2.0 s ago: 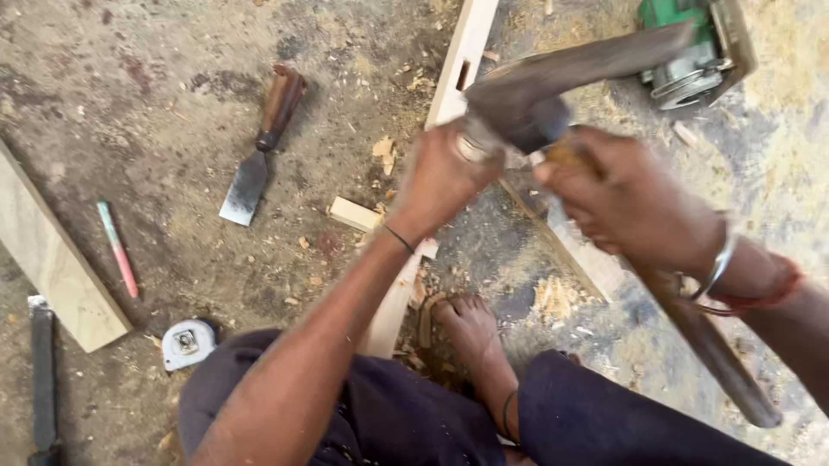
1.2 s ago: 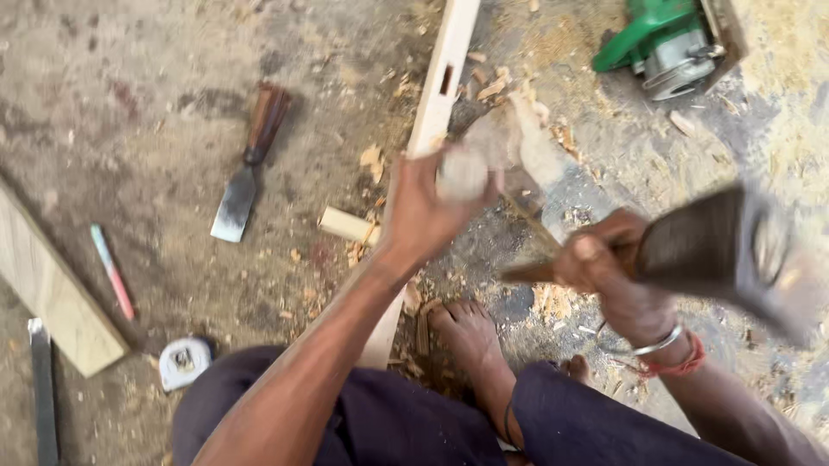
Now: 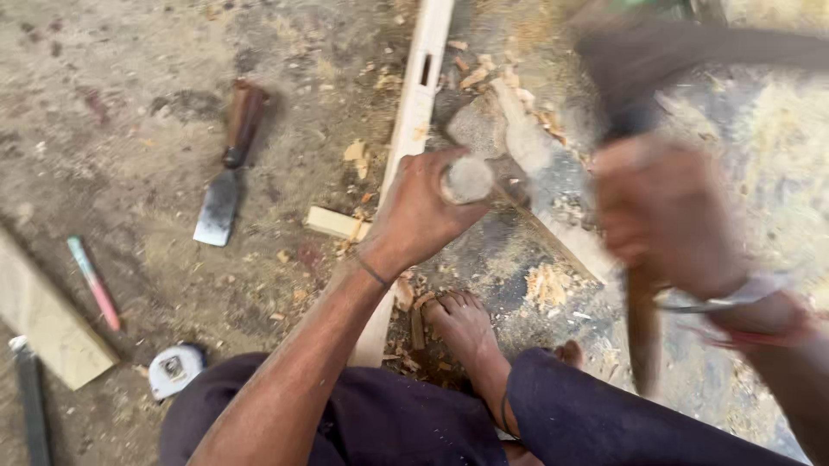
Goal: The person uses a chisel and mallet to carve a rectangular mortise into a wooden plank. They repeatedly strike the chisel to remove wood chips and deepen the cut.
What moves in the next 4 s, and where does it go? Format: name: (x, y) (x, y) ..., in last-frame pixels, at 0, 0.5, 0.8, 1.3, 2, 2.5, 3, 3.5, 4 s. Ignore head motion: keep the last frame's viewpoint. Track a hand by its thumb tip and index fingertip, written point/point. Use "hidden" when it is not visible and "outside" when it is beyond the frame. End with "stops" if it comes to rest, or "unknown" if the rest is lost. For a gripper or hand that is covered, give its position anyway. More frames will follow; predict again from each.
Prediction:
chisel with round pale-topped wooden handle: (465, 181) (474, 328) (481, 203) (434, 144) (458, 144) (472, 235) (406, 375) (388, 146) (400, 166)
adze-style iron hammer with wooden handle: (635, 123) (629, 188) (693, 260) (696, 251) (562, 101) (545, 173) (661, 263) (674, 260) (683, 272)
left hand: (484, 206)/(481, 182) (507, 331)/(510, 303) (514, 202)/(501, 182) (478, 163)/(465, 156) (485, 168)/(478, 134) (492, 250)/(491, 223) (426, 397)/(429, 403) (453, 159)/(420, 161) (460, 181)/(423, 161)
right hand: (611, 173)/(606, 205) (583, 221)/(590, 253) (612, 228)/(613, 258) (621, 237)/(618, 262) (549, 210)/(545, 207) (542, 214)/(562, 233) (587, 247)/(587, 268) (608, 243)/(606, 266) (615, 252)/(614, 276)

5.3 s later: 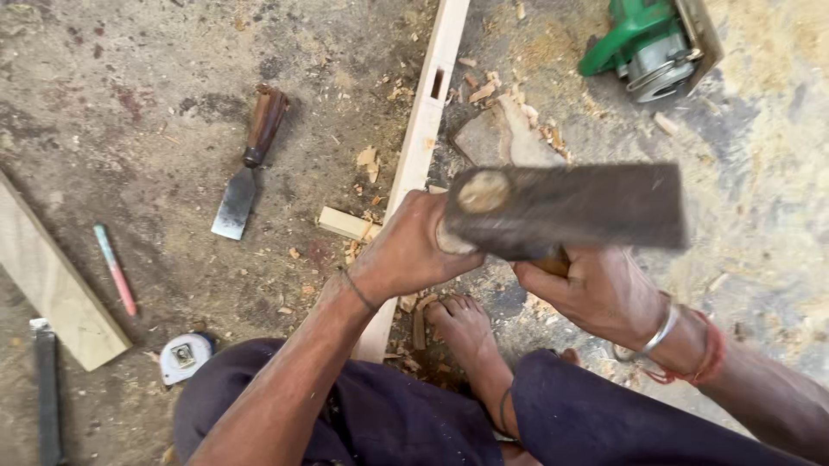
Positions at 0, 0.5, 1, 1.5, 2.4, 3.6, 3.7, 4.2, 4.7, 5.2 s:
chisel with round pale-topped wooden handle: (449, 236) (451, 248) (434, 335) (368, 172) (450, 163) (454, 251) (448, 367) (412, 154) (401, 172) (431, 178)
adze-style iron hammer with wooden handle: (538, 227) (525, 232) (652, 276) (665, 268) (680, 254) (616, 251) (620, 263) (628, 292) (657, 278) (655, 285)
left hand: (495, 260)/(494, 223) (484, 262)/(465, 209) (448, 347)/(448, 338) (425, 159)/(404, 180) (492, 180)/(479, 161) (471, 260)/(471, 257) (467, 350)/(474, 319) (463, 172)/(441, 182) (452, 177)/(435, 191) (481, 193)/(464, 195)
right hand: (445, 325)/(442, 317) (513, 275)/(506, 247) (586, 257)/(583, 276) (609, 246)/(601, 269) (438, 319)/(431, 307) (549, 236)/(560, 265) (559, 242)/(564, 263) (575, 270)/(580, 302) (609, 257)/(603, 269) (592, 269)/(588, 282)

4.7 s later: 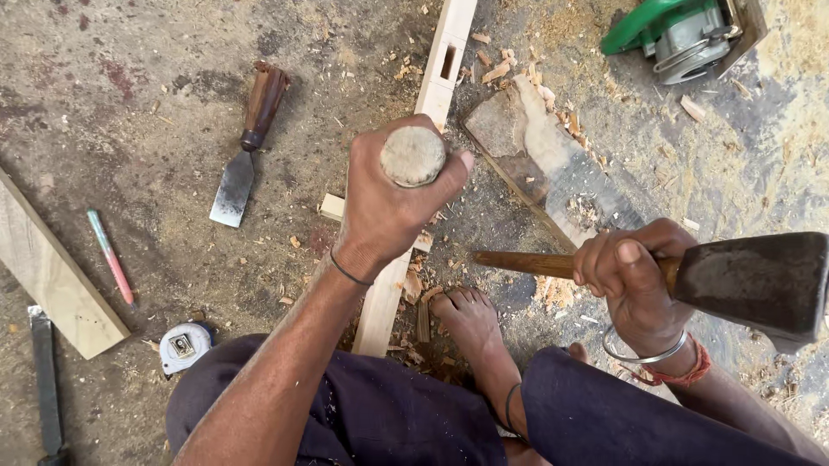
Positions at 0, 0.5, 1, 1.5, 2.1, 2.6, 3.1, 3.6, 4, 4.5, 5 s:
chisel with round pale-topped wooden handle: (412, 157) (444, 163) (501, 202) (489, 193) (481, 284) (402, 148) (460, 179) (477, 199) (476, 210) (426, 144) (360, 184)
adze-style iron hammer with wooden handle: (686, 276) (683, 282) (674, 207) (729, 193) (685, 271) (702, 258) (714, 249) (773, 208) (639, 150) (552, 196) (662, 282)
left hand: (467, 163)/(447, 177) (498, 181)/(479, 182) (519, 234)/(525, 199) (512, 224)/(509, 196) (515, 269)/(506, 240) (458, 155)/(440, 177) (505, 192)/(491, 176) (513, 210)/(507, 181) (512, 234)/(507, 199) (485, 175)/(473, 166) (425, 207)/(414, 198)
right hand: (634, 251)/(627, 264) (614, 263)/(609, 276) (592, 245)/(602, 248) (482, 282)/(483, 281) (610, 251)/(605, 275) (623, 242)/(618, 268) (447, 307)/(439, 295) (446, 300)/(441, 289) (584, 208)/(602, 216) (537, 249)/(537, 236) (589, 257)/(588, 280)

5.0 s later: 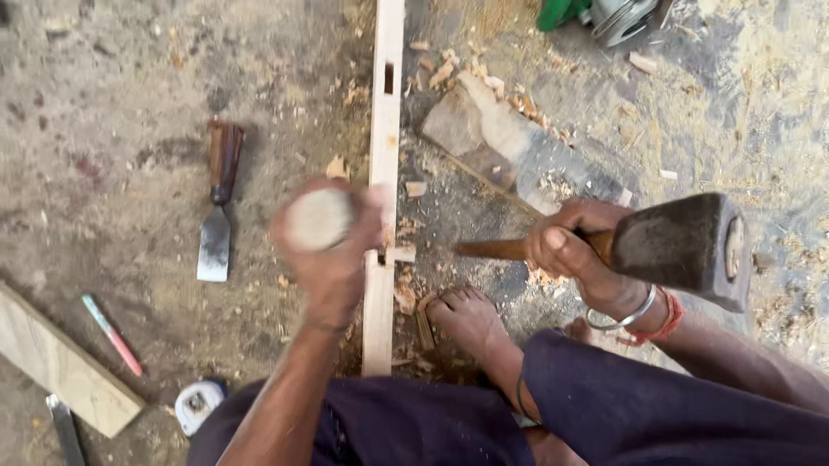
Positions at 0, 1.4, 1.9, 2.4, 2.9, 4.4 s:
chisel with round pale-topped wooden handle: (320, 220) (409, 213) (431, 212) (435, 206) (419, 141) (371, 183)
adze-style iron hammer with wooden handle: (628, 246) (653, 216) (721, 164) (676, 163) (618, 193) (644, 205)
left hand: (387, 226)/(375, 220) (455, 220)/(437, 216) (467, 218)/(457, 216) (474, 225)/(451, 193) (463, 172)/(446, 167) (423, 178)/(413, 191)
right hand: (555, 237)/(562, 259) (457, 311)/(447, 305) (453, 304)/(442, 294) (570, 175)/(564, 211) (538, 225)/(537, 232) (586, 197)/(593, 225)

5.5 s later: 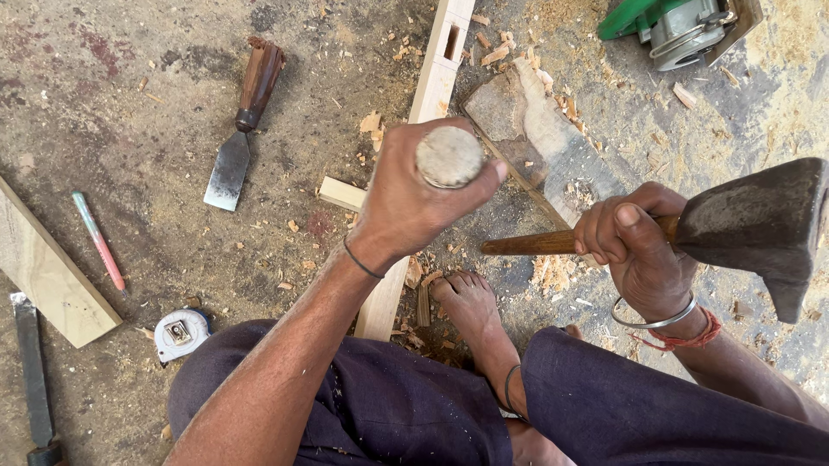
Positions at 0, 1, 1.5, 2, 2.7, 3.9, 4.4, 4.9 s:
chisel with round pale-topped wooden handle: (448, 158) (449, 186) (439, 214) (416, 141) (376, 200) hidden hidden (360, 161)
adze-style iron hammer with wooden handle: (686, 229) (546, 157) (506, 176) (622, 156) (466, 166) (511, 150) (519, 266) (621, 265)
left hand: (502, 173)/(481, 176) (490, 196)/(466, 187) (488, 211)/(467, 170) (473, 148)/(453, 161) (433, 186)/(402, 159) unknown
right hand: (635, 213)/(630, 240) (549, 194)/(552, 197) (510, 218)/(502, 201) (578, 205)/(604, 250) (468, 225)/(485, 215) (493, 254)/(485, 200) (452, 276)/(453, 250) (421, 293)/(416, 276)

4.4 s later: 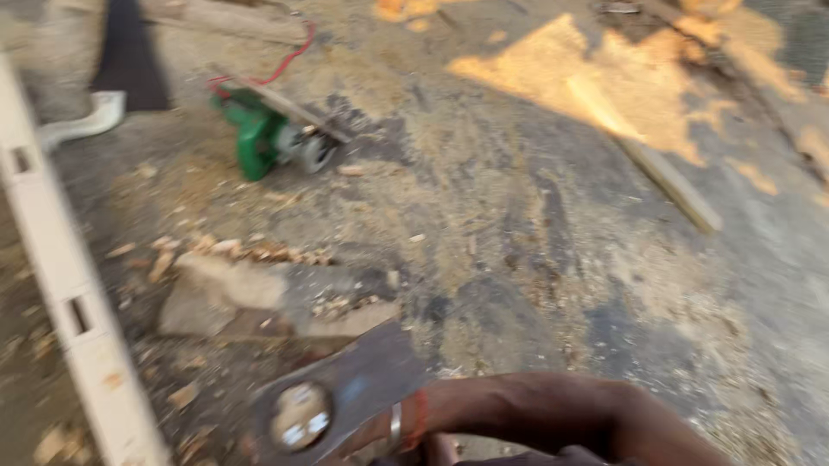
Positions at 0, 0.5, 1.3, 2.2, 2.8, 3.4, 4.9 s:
chisel with round pale-topped wooden handle: hidden outside outside (128, 411) (61, 356) (26, 437) (110, 371)
adze-style iron hammer with wooden handle: (334, 401) (419, 303) (371, 342) (326, 375) (357, 363) (362, 355) (365, 356)
right hand: outside/(263, 456) outside (309, 383)/(350, 395) (295, 431)/(326, 428) (303, 387)/(327, 397) (319, 379)/(340, 388) (312, 375)/(350, 386)

